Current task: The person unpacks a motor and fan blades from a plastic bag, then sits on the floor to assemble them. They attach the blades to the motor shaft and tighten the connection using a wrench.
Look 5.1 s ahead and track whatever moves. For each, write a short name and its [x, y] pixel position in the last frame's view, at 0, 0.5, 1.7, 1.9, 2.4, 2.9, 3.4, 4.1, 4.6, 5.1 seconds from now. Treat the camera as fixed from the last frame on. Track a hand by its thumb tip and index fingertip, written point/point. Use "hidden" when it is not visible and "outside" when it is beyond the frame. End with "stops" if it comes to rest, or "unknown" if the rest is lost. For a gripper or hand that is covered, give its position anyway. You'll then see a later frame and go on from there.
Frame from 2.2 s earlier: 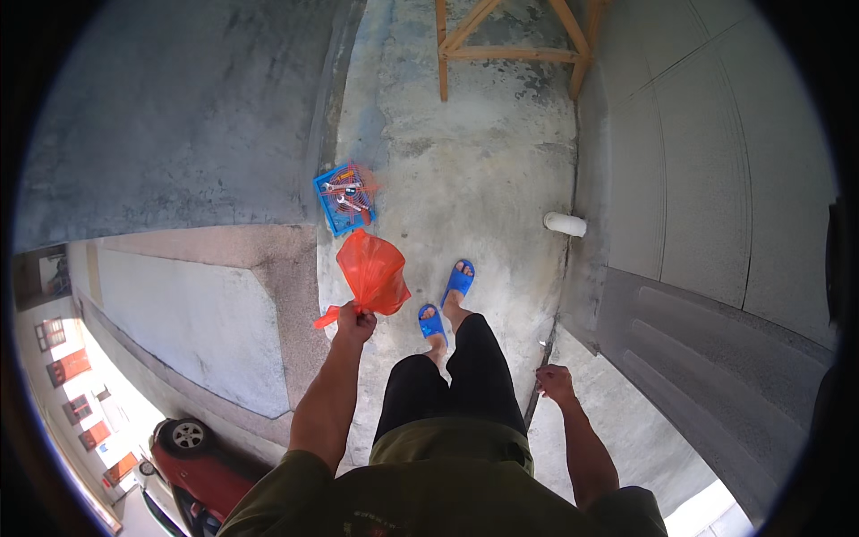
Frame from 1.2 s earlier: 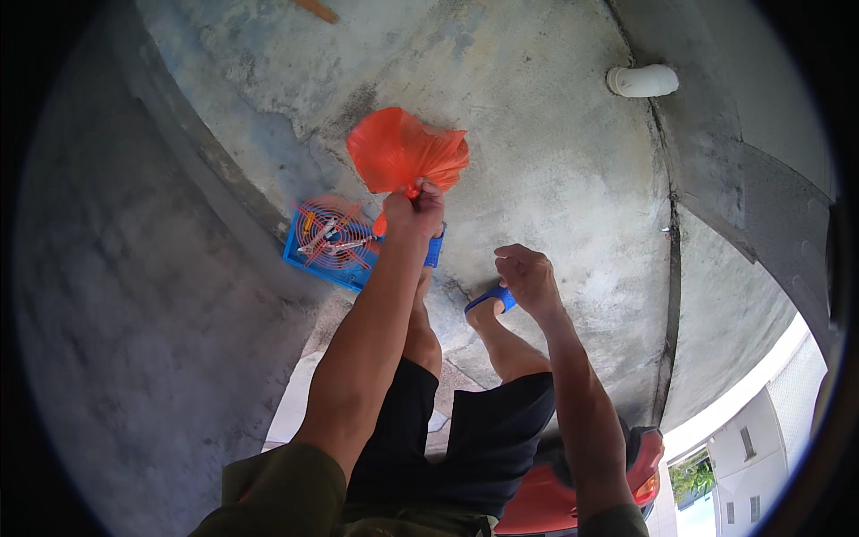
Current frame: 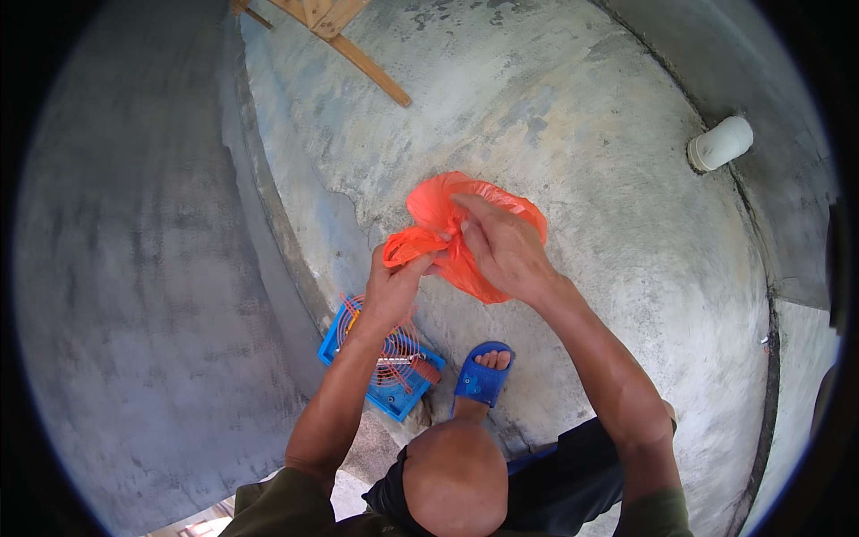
orange plastic bag: [464, 231] [479, 230] [464, 232] [468, 234] [482, 226] [475, 217] [459, 227] [506, 224] [497, 217] [477, 211]
metal fan blade: hidden hidden hidden hidden hidden [453, 245] [438, 256] [664, 256] [657, 294] [658, 269]
left hand: [431, 247]/[441, 235] [441, 222]/[453, 214] [387, 198]/[391, 188] [371, 209]/[368, 196] [407, 196]/[404, 188] [410, 273]/[420, 259] [377, 225]/[379, 175] [444, 240]/[446, 185] [437, 204]/[427, 152] [422, 232]/[415, 186]
right hand: [467, 230]/[460, 213] [482, 203]/[488, 203] [541, 246]/[551, 238] [574, 277]/[577, 255] [577, 221]/[576, 212] [488, 246]/[482, 231] [477, 269]/[479, 265] [716, 269]/[707, 263] [706, 249]/[693, 257] [713, 256]/[704, 255]

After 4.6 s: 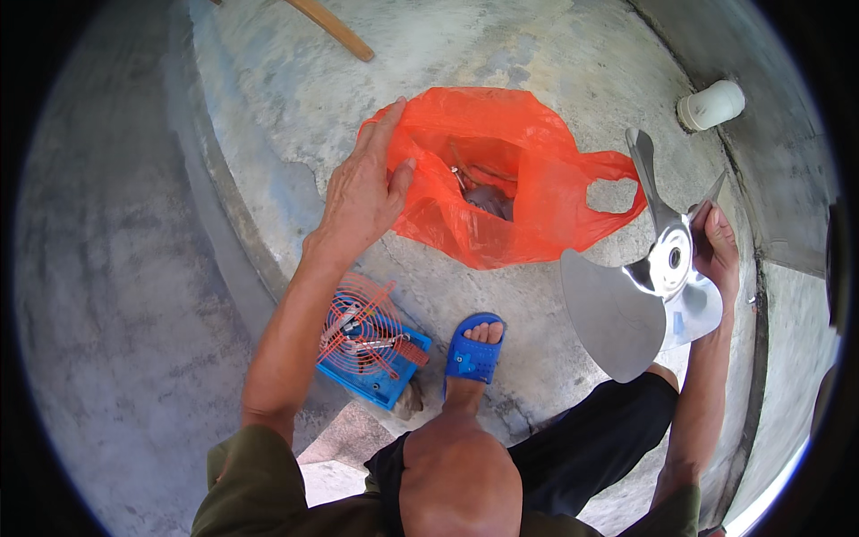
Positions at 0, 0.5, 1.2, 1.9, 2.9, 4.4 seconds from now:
orange plastic bag: [483, 175] [461, 168] [460, 168] [458, 185] [520, 196] [523, 192]
metal fan blade: [672, 256] [656, 228] [630, 248] stops
gray electric motor with cord: [487, 201] [487, 201] [487, 201] [473, 220] [514, 233] [627, 225]
left hand: [412, 164]/[397, 105] [396, 198]/[385, 144] [504, 289]/[527, 265] [415, 231]/[404, 209] [420, 198]/[410, 168] [449, 226]/[441, 160]
right hand: [713, 209]/[700, 216] [709, 215]/[699, 215] [688, 215]/[688, 200] [459, 241]/[496, 197] [515, 262]/[532, 196] [687, 195]/[630, 182]

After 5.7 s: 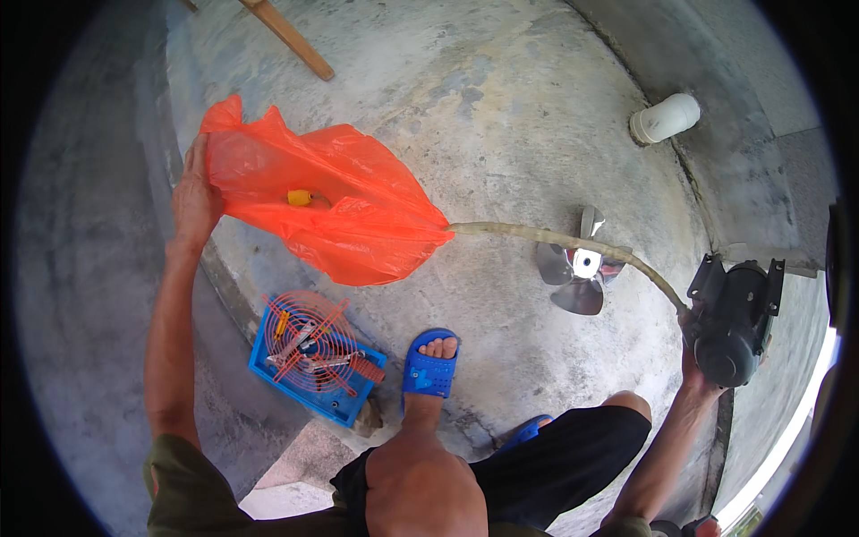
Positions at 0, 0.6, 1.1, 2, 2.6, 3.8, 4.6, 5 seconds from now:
orange plastic bag: [329, 199] [364, 191] [356, 191] [353, 191] [313, 194] [273, 265] [279, 191] [281, 206]
gray electric motor with cord: [733, 317] [542, 186] [522, 184] [504, 166] stops
left hand: [205, 181]/[202, 132] [296, 223]/[291, 148] [301, 239]/[275, 176] [297, 244]/[252, 202] [256, 274]/[213, 238] [282, 309]/[301, 271] [188, 255]/[201, 236] [193, 259]/[206, 245]
right hand: [760, 336]/[738, 288] [561, 166]/[551, 183] [522, 166]/[545, 181] [354, 216]/[361, 208] [590, 203]/[581, 190] [412, 327]/[380, 286] [428, 313]/[405, 272] [429, 320]/[403, 279]

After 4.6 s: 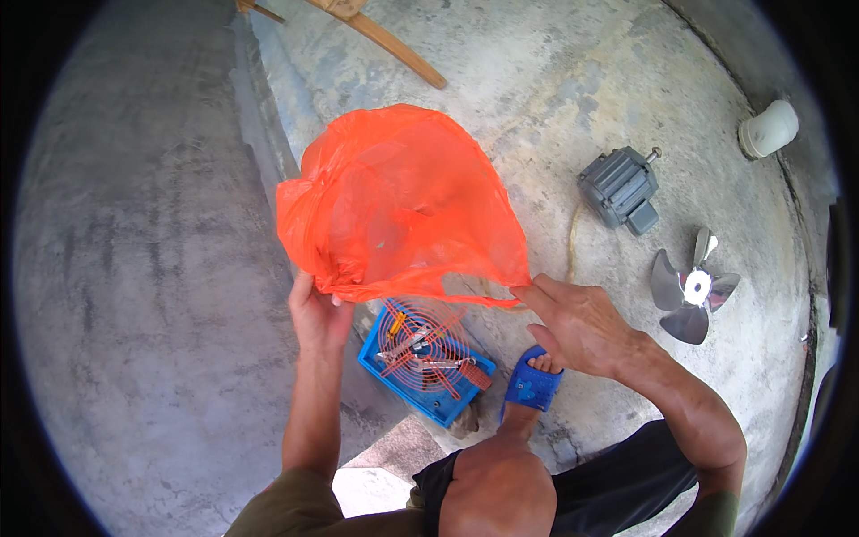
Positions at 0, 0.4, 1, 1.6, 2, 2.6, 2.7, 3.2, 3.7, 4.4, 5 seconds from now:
orange plastic bag: [400, 204] [402, 219] [409, 220] [486, 257] [518, 276] [751, 172] [793, 221] [773, 144] [740, 118] [770, 157] [751, 163]
left hand: [304, 260]/[318, 242] [309, 263]/[323, 251] [346, 271]/[345, 279] [494, 338]/[500, 306] [506, 326]/[501, 255] [726, 205]/[721, 165] [768, 244]/[774, 213] [763, 168]/[763, 163] [754, 146]/[749, 137] [747, 153]/[759, 152] [735, 157]/[739, 148]
right hand: [541, 332]/[523, 290] [540, 339]/[520, 296] [547, 345]/[533, 325] [524, 318]/[524, 275] [542, 298]/[536, 274] [766, 291]/[773, 286] [745, 328]/[759, 328] [724, 346]/[742, 345] stops

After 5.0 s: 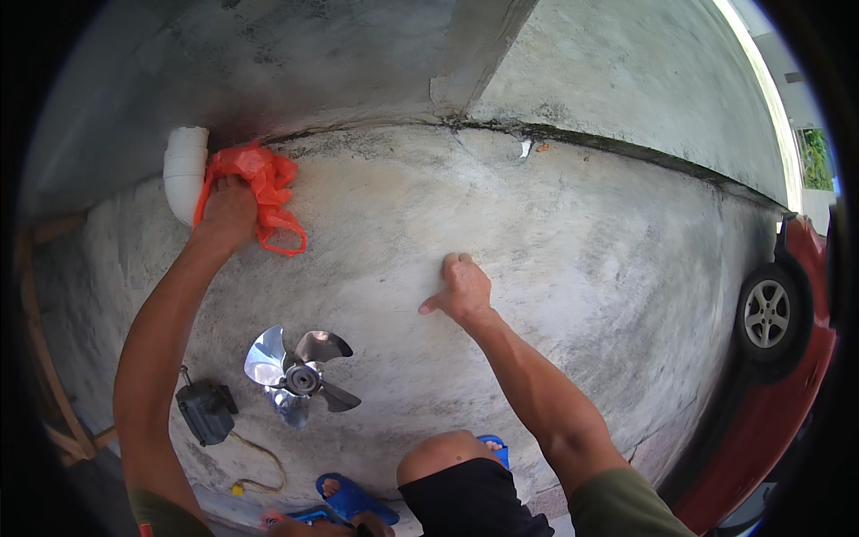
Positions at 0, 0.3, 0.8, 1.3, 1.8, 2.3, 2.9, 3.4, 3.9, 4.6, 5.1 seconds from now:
orange plastic bag: [255, 185] [242, 189] [228, 151] [237, 163] [234, 185] [237, 158] [228, 177] stops
gray electric motor with cord: [207, 409] [207, 409] [207, 409] [207, 409] [207, 409] [207, 409] [207, 409] [207, 409] [194, 426] [196, 394] [197, 390]
left hand: [240, 212]/[239, 193] [286, 257]/[296, 207] [238, 194]/[239, 178] [253, 210]/[252, 175] [264, 225]/[227, 175] [248, 196]/[243, 183] [220, 336]/[217, 310] [257, 470]/[242, 455] [230, 430]/[199, 409] [239, 427]/[234, 423] [224, 432]/[222, 415]
right hand: [428, 311]/[449, 276] [427, 311]/[449, 276] [435, 311]/[455, 278] [438, 309]/[459, 277] [439, 308]/[460, 277] [441, 308]/[461, 277] [444, 300]/[464, 269] [394, 307]/[383, 301] [251, 410]/[236, 383] [216, 399]/[232, 372] [209, 395]/[225, 373]

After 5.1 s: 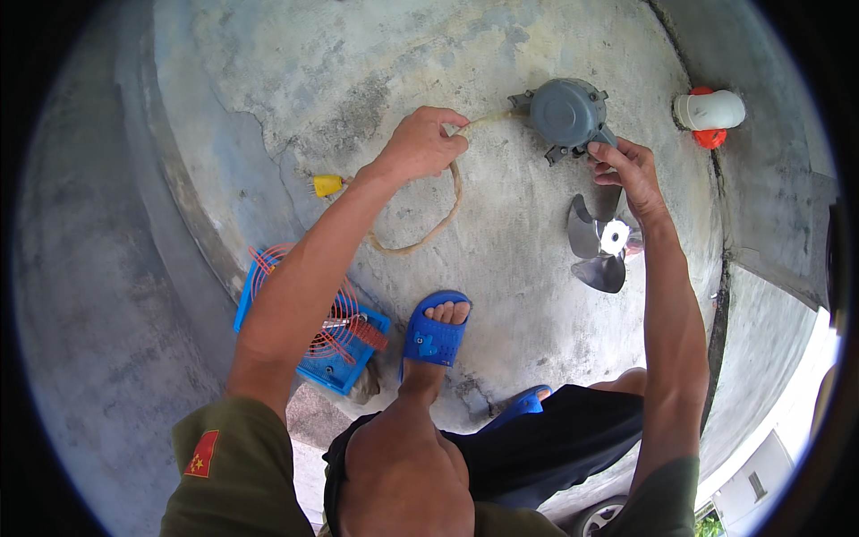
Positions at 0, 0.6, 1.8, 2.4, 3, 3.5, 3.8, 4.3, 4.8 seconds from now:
gray electric motor with cord: [566, 114] [557, 90] [523, 130] [523, 130] [520, 128] [527, 132] [525, 131] [500, 144] [502, 143]
left hand: [461, 145]/[463, 132] [507, 294]/[524, 272] [467, 195]/[477, 180] [516, 130]/[503, 92] [519, 133]/[506, 96] [522, 144]/[502, 105] [523, 141]/[504, 97] [482, 133]/[509, 105] [482, 132]/[512, 104]
right hand: [594, 145]/[590, 150] [573, 107]/[579, 144] [537, 210]/[540, 205] [511, 217]/[515, 212] [509, 187]/[514, 176] [515, 184]/[544, 177] [516, 184]/[542, 179] [475, 211]/[488, 202] [547, 182]/[546, 183]

